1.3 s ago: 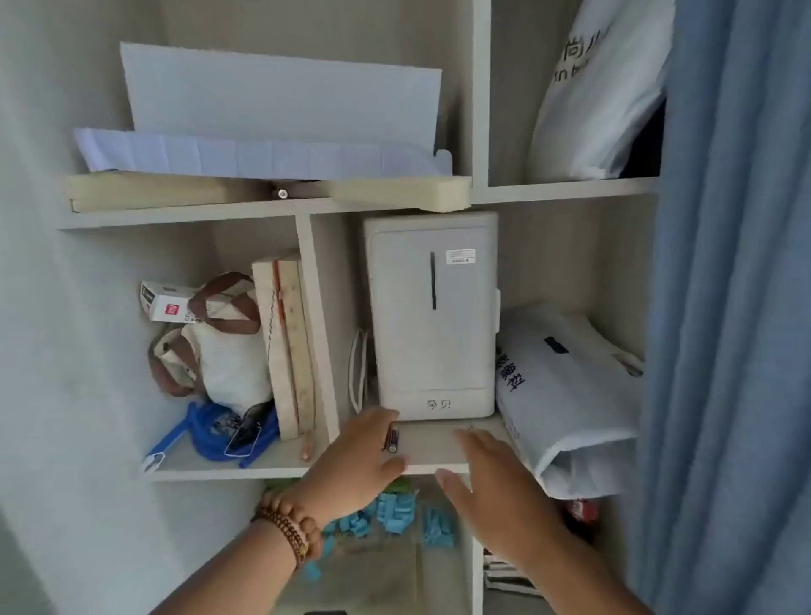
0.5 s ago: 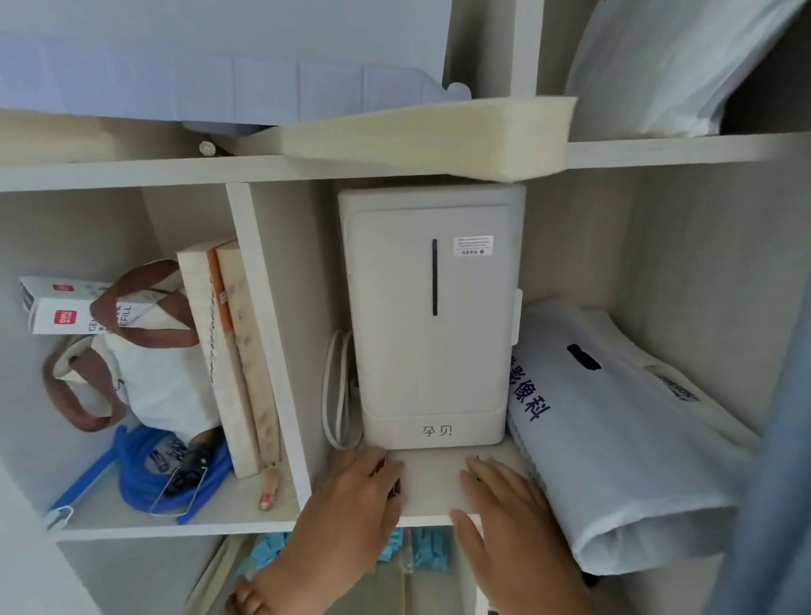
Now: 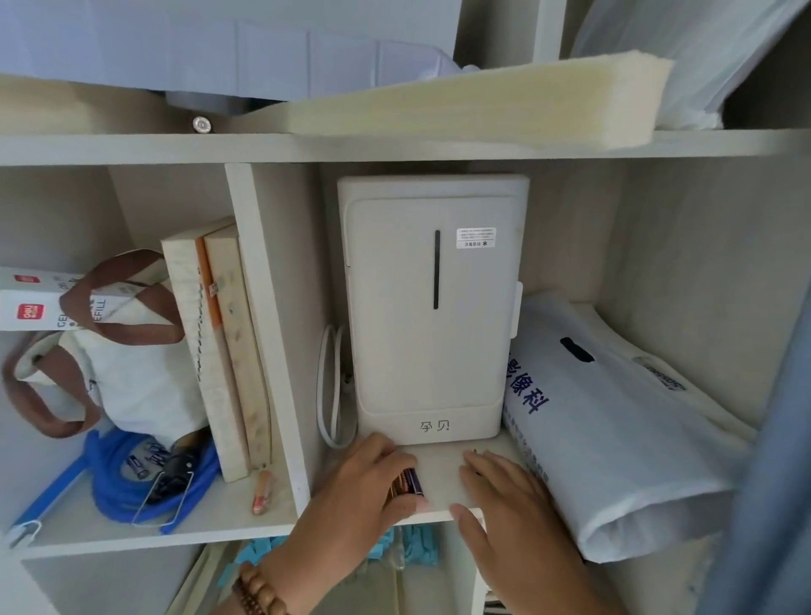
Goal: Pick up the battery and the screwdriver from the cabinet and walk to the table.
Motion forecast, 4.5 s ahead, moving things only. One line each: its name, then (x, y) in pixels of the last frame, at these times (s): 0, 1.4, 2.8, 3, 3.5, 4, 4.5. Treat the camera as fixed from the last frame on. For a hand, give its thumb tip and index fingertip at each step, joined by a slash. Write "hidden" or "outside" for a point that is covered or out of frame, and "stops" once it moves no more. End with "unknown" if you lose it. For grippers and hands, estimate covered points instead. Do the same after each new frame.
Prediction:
bunch of three orange and blue batteries: (405, 483) (391, 501) hidden hidden hidden hidden hidden
left hand: (427, 494)/(423, 456) (429, 523)/(411, 468) unknown
right hand: (462, 513)/(467, 496) (440, 490)/(438, 480) unknown

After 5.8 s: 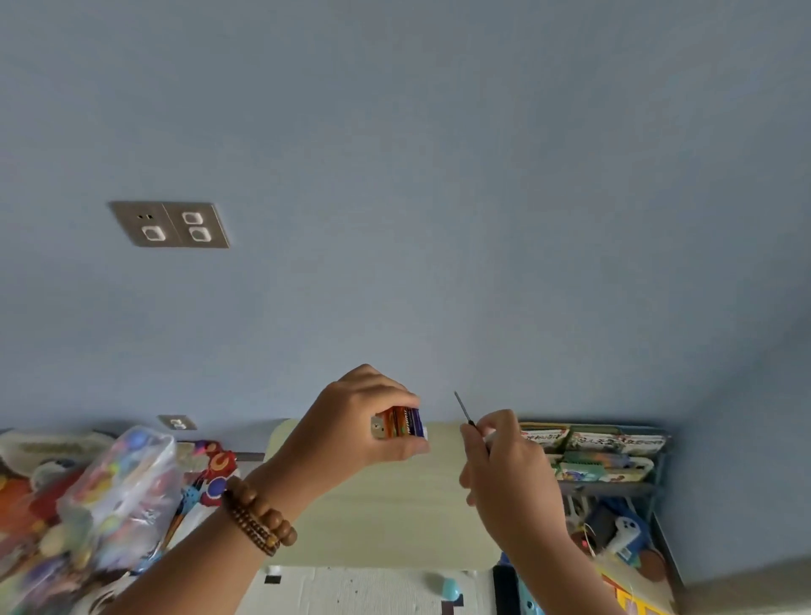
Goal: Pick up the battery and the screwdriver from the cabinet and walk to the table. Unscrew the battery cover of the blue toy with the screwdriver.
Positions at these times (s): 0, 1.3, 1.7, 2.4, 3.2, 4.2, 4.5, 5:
bunch of three orange and blue batteries: (402, 422) (368, 504) (368, 502) (363, 516) (391, 521) stops
small black-handled screwdriver: (474, 427) (413, 502) (412, 501) (411, 507) (409, 507) (436, 507) (444, 507) (434, 510)
light blue toy airplane: (413, 431) (413, 431) (413, 431) (413, 431) (413, 431) (424, 496) (419, 508) (403, 507)
light blue battery cover: hidden hidden hidden hidden hidden (422, 502) (417, 512) (402, 511)
left hand: (431, 444)/(420, 402) (375, 511)/(371, 493) (376, 511)/(373, 493) (371, 525)/(371, 504) (391, 487)/(391, 461) (426, 493)/(431, 477) (420, 505)/(426, 489) (405, 500)/(411, 492)
right hand: (466, 421)/(472, 430) (410, 504)/(412, 502) (410, 502)/(411, 498) (407, 510)/(409, 507) (404, 511)/(410, 508) (437, 517)/(438, 513) (440, 517)/(440, 513) (430, 514)/(433, 499)

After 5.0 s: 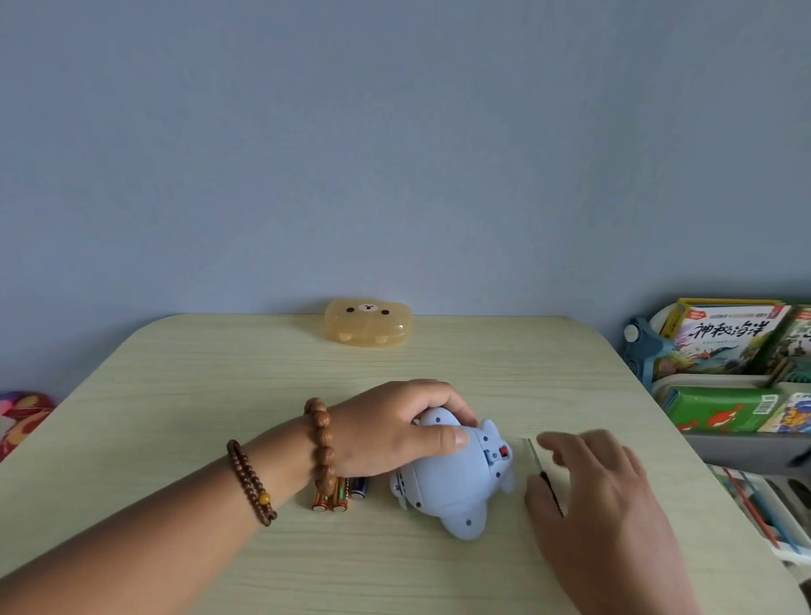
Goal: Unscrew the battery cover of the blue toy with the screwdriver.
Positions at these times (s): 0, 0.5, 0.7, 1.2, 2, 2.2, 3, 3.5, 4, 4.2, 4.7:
small black-handled screwdriver: (545, 478) (547, 479) (547, 480) (549, 481) (536, 455) (530, 460) (506, 454) (506, 456) (503, 457) (502, 463) (494, 470)
light blue toy airplane: (452, 472) (454, 475) (461, 472) (462, 476) (457, 484) stops
light blue battery cover: (454, 474) (455, 482) (460, 458) (458, 466) (454, 476) (453, 477) stops
left hand: (464, 434)/(475, 421) (491, 454)/(490, 401) (492, 504)/(491, 406) (479, 511)/(486, 418) (476, 525)/(462, 441) (479, 527)/(465, 442) (473, 530)/(460, 442) (470, 529)/(459, 445) (465, 525)/(457, 442) (465, 531)/(458, 443) (468, 531)/(458, 444)
right hand: (533, 491)/(535, 446) (461, 525)/(463, 440) (461, 511)/(464, 431) (551, 508)/(553, 504) (544, 451)/(538, 457) (540, 455)/(533, 465) (492, 427)/(518, 428) (487, 443)/(512, 436) (491, 437)/(512, 432) (476, 435)/(517, 432) (460, 441)/(508, 434)

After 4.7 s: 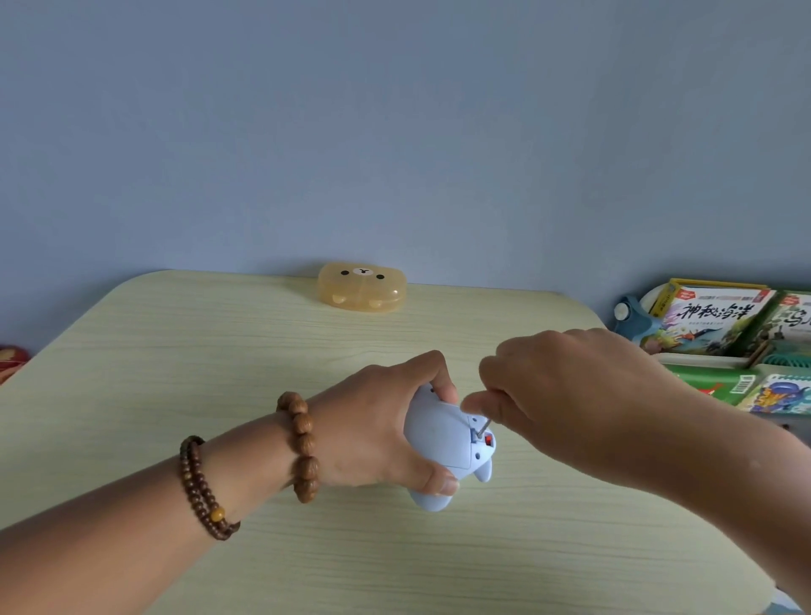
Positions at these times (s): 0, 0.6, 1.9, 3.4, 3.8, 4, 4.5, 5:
small black-handled screwdriver: (488, 422) hidden (618, 427) hidden hidden hidden hidden hidden
light blue toy airplane: (444, 441) (440, 436) (447, 438) (453, 445) (466, 442) (479, 417) (470, 430) (460, 443)
light blue battery cover: (440, 435) (435, 429) (440, 429) (453, 414) hidden hidden hidden (453, 427)
left hand: (458, 483)/(452, 400) (457, 477)/(450, 400) (464, 472)/(452, 398) (500, 426)/(465, 393) (507, 413)/(465, 389) (503, 414)/(469, 386) (503, 402)/(494, 367) (488, 488)/(494, 414)
right hand: (456, 393)/(503, 390) (467, 401)/(536, 423) (583, 418)/(578, 424) (456, 498)/(457, 418) (458, 494)/(458, 422) (462, 492)/(461, 421) (462, 483)/(478, 443) (466, 492)/(478, 430)

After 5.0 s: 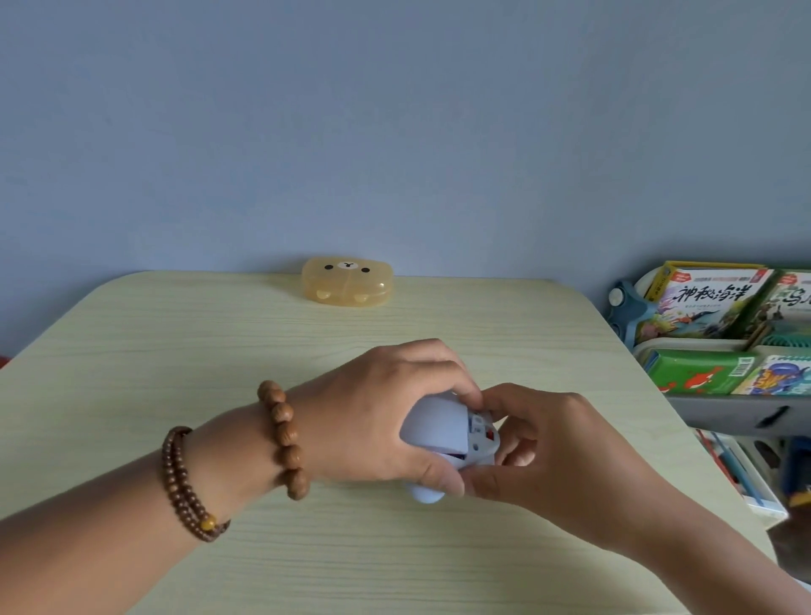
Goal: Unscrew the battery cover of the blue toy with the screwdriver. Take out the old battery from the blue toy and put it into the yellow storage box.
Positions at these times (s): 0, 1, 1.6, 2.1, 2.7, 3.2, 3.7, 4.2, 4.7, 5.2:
light blue toy airplane: (444, 441) (432, 442) (433, 443) (440, 453) (443, 460) (424, 450) stops
light blue battery cover: (436, 425) (268, 376) (260, 386) (247, 403) stops
yellow bear-face storage box: (347, 281) (347, 281) (347, 281) (347, 281) (347, 281) (347, 281) (355, 295) (385, 331) (390, 311) (394, 321)
dark blue AA battery: hidden (434, 418) (433, 420) hidden hidden (421, 425) (414, 425) stops
left hand: (474, 487)/(481, 408) (305, 373)/(257, 366) (296, 373)/(256, 370) (469, 389)/(461, 367) (469, 408)/(464, 385) (352, 265)/(344, 228) (358, 323)/(336, 273) (377, 363)/(370, 294) (382, 367)/(386, 275) (389, 379)/(363, 234)
right hand: (450, 493)/(463, 426) (456, 505)/(453, 422) (451, 514)/(451, 422) (454, 510)/(450, 429) (458, 510)/(449, 432) (447, 507)/(435, 417) (441, 497)/(424, 405) (433, 352)/(427, 279) (386, 329)/(388, 302) (400, 240)/(398, 261)

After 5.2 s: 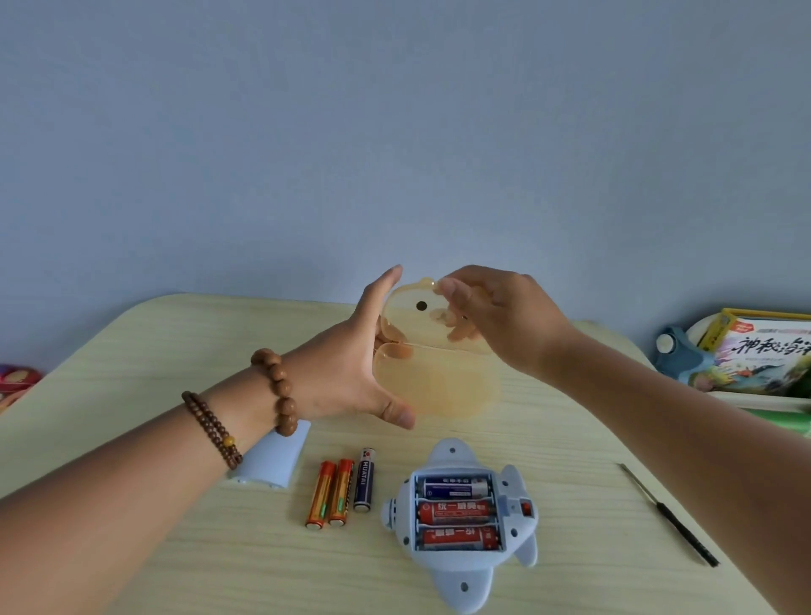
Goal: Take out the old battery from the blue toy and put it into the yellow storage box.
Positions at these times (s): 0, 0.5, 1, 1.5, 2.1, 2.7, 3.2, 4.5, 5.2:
light blue toy airplane: (459, 519) (459, 519) (459, 519) (459, 519) (479, 532) (483, 523) (475, 521) (461, 508) (459, 519)
yellow bear-face storage box: (435, 368) (434, 384) (437, 393) (445, 389) stops
dark blue AA battery: (455, 488) (455, 488) (455, 488) (455, 488) (472, 481) (473, 483) (482, 471) (395, 412) (393, 408)
left hand: (424, 429)/(401, 268) (415, 437)/(391, 404) (430, 456)/(395, 427) (450, 400)/(430, 393) (502, 488)/(494, 466) (492, 484)/(502, 478) (512, 467)/(518, 459) (402, 418)/(407, 403) (438, 582)/(448, 437)
right hand: (442, 278)/(436, 299) (444, 304)/(445, 325) (428, 324)/(437, 349) outside/(485, 418) (484, 613)/(478, 469) (478, 602)/(490, 472) (474, 600)/(491, 469) (475, 606)/(485, 472) (473, 608)/(478, 466)

